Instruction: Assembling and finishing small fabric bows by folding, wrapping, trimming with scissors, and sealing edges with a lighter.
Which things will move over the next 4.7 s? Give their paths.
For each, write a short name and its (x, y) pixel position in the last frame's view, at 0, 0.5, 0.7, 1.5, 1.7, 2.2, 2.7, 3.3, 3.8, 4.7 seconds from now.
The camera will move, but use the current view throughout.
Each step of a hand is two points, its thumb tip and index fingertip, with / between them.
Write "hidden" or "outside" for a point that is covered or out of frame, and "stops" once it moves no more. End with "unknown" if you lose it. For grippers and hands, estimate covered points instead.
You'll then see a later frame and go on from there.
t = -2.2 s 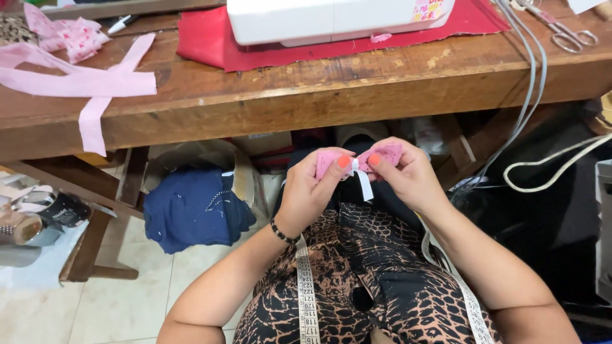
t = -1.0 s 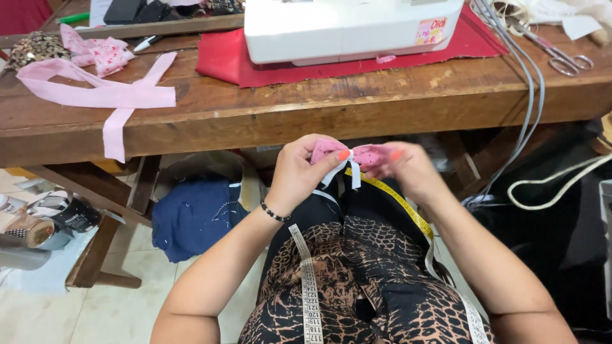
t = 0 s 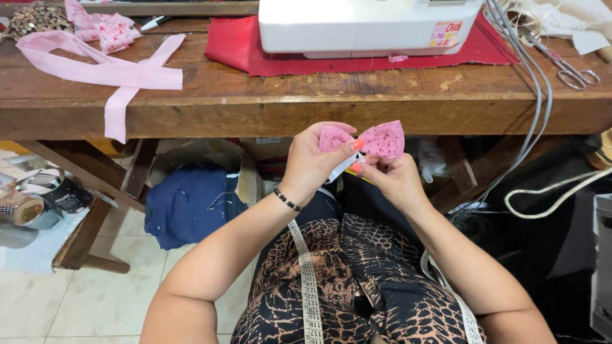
pink lace bow with white ribbon: (361, 143) (360, 148) (360, 150) (358, 155) (359, 144) (355, 148) (329, 140) (215, 93) (131, 66) (133, 47)
left hand: (362, 144)/(353, 130) (359, 148)/(352, 133) (360, 165)/(353, 139) (359, 155)/(355, 144) (361, 148)/(360, 139) (359, 149)/(352, 143) (320, 105)/(331, 124) (204, 90)/(204, 85) (102, 58)/(98, 52) (132, 47)/(131, 42)
right hand: (350, 167)/(354, 164) (359, 159)/(361, 157) (362, 159)/(361, 159) (352, 169)/(355, 160) (345, 178)/(349, 162) (344, 180)/(348, 179) (343, 125)/(343, 114) (230, 90)/(215, 72) (137, 54)/(141, 50) (145, 40)/(139, 34)

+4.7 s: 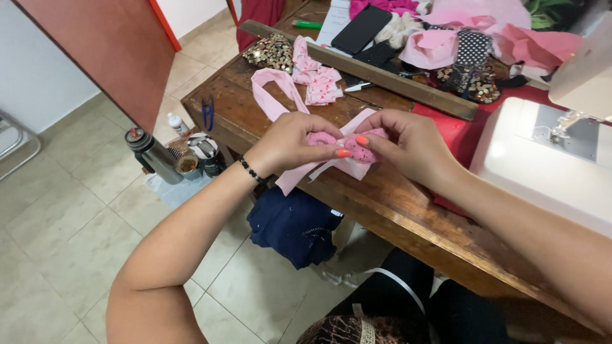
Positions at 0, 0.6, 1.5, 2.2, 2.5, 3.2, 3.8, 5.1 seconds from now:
pink lace bow with white ribbon: (344, 145) (611, 255) outside outside outside outside outside outside
left hand: (346, 152)/(343, 135) (588, 262)/(610, 249) outside outside outside outside outside outside
right hand: (359, 144)/(356, 134) outside outside outside outside outside outside outside

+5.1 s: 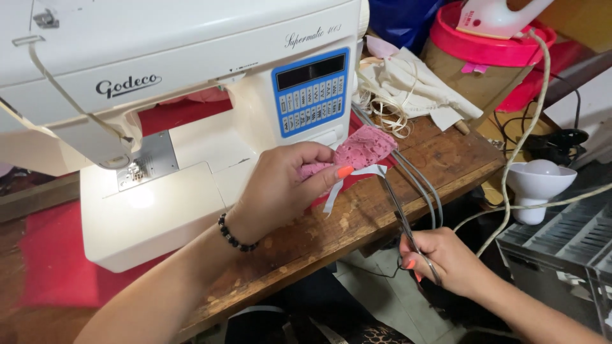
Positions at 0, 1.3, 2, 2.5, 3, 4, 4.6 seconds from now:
pink lace bow with white ribbon: (348, 160) (361, 174) (365, 179) (367, 180) (361, 175) (362, 177) (357, 190)
metal scissors: (404, 224) (406, 227) (407, 231) (406, 231) (402, 232) (407, 229) (383, 253)
left hand: (341, 171)/(336, 170) (358, 186)/(348, 194) (362, 190)/(354, 197) (365, 190)/(357, 194) (355, 181)/(357, 177) (360, 185)/(351, 188) (345, 197)/(335, 202)
right hand: (402, 258)/(413, 265) (406, 259)/(408, 270) (408, 261)/(405, 272) (402, 257)/(405, 276) (410, 264)/(401, 278) (410, 257)/(409, 275) (391, 292)/(411, 268)

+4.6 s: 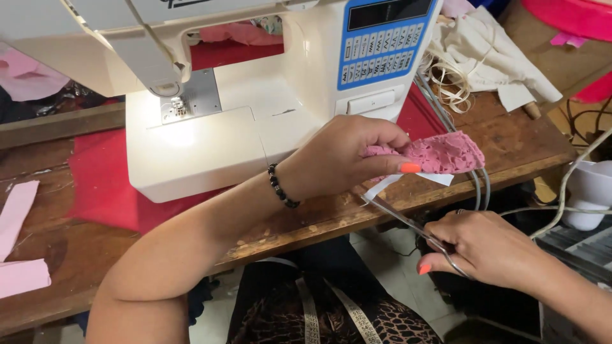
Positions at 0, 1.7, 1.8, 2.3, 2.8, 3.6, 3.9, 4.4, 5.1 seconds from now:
pink lace bow with white ribbon: (421, 158) outside outside outside outside outside outside (112, 336) (114, 335)
green lighter: hidden outside outside outside outside outside (161, 319) (237, 266) (213, 276)
left hand: (410, 162)/(388, 168) outside outside outside outside outside outside outside/(97, 334) outside/(97, 334)
right hand: (420, 269)/(444, 250) (302, 257)/(250, 250) (231, 230)/(178, 242) outside outside outside (174, 333)/(123, 294) (245, 258)/(232, 241) (216, 267)/(208, 257)

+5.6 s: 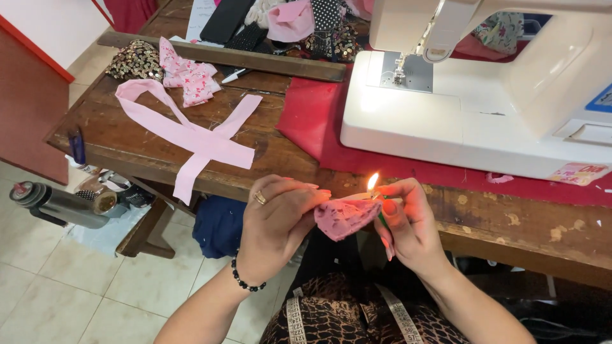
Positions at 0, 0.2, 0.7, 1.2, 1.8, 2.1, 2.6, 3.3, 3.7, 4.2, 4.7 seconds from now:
pink lace bow with white ribbon: (342, 215) (329, 194) (330, 193) (349, 209) (346, 194) (345, 154) (360, 145) (360, 145) (362, 149) (366, 162) (360, 161)
green lighter: (382, 216) (380, 214) (377, 216) (430, 204) (450, 196) (425, 203) (419, 206) (406, 209) (428, 214) (448, 206) (447, 210)
left hand: (327, 209)/(325, 198) (316, 202)/(315, 196) (325, 194)/(330, 208) (338, 218)/(339, 209) (339, 203)/(341, 194) (344, 159)/(345, 171) (370, 144)/(367, 151) (370, 144)/(366, 152) (369, 155)/(362, 160) (368, 176)/(366, 164) (375, 177)/(363, 146)
right hand: (391, 204)/(382, 194) (392, 204)/(382, 194) (391, 207)/(381, 196) (387, 202)/(385, 204) (438, 193)/(418, 196) (430, 207)/(432, 169) (430, 209)/(432, 192) (415, 214)/(417, 197) (429, 233)/(449, 162) (412, 205)/(406, 191) (407, 201)/(407, 201)

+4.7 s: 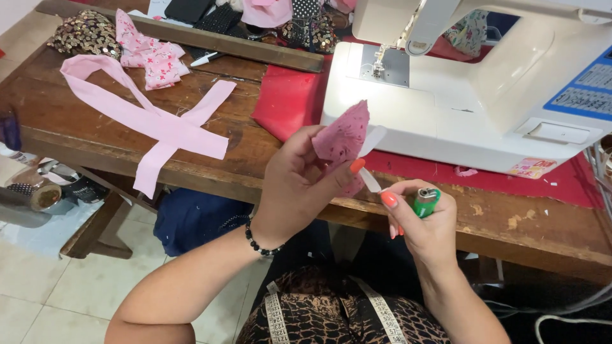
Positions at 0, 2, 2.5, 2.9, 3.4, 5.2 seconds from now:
pink lace bow with white ribbon: (344, 153) (454, 156) (464, 171) (473, 181) (472, 185) (438, 156)
metal scissors: hidden (586, 294) (517, 267) (512, 267) (515, 270) outside
green lighter: (426, 203) (466, 196) stops
left hand: (360, 170)/(347, 138) (451, 170)/(469, 144) (465, 185)/(454, 173) (470, 193)/(474, 174) (469, 195)/(475, 177) (441, 175)/(441, 157)
right hand: (385, 195)/(385, 195) outside/(575, 289) (525, 321)/(557, 295) (521, 315)/(559, 293) (521, 321)/(566, 298) outside

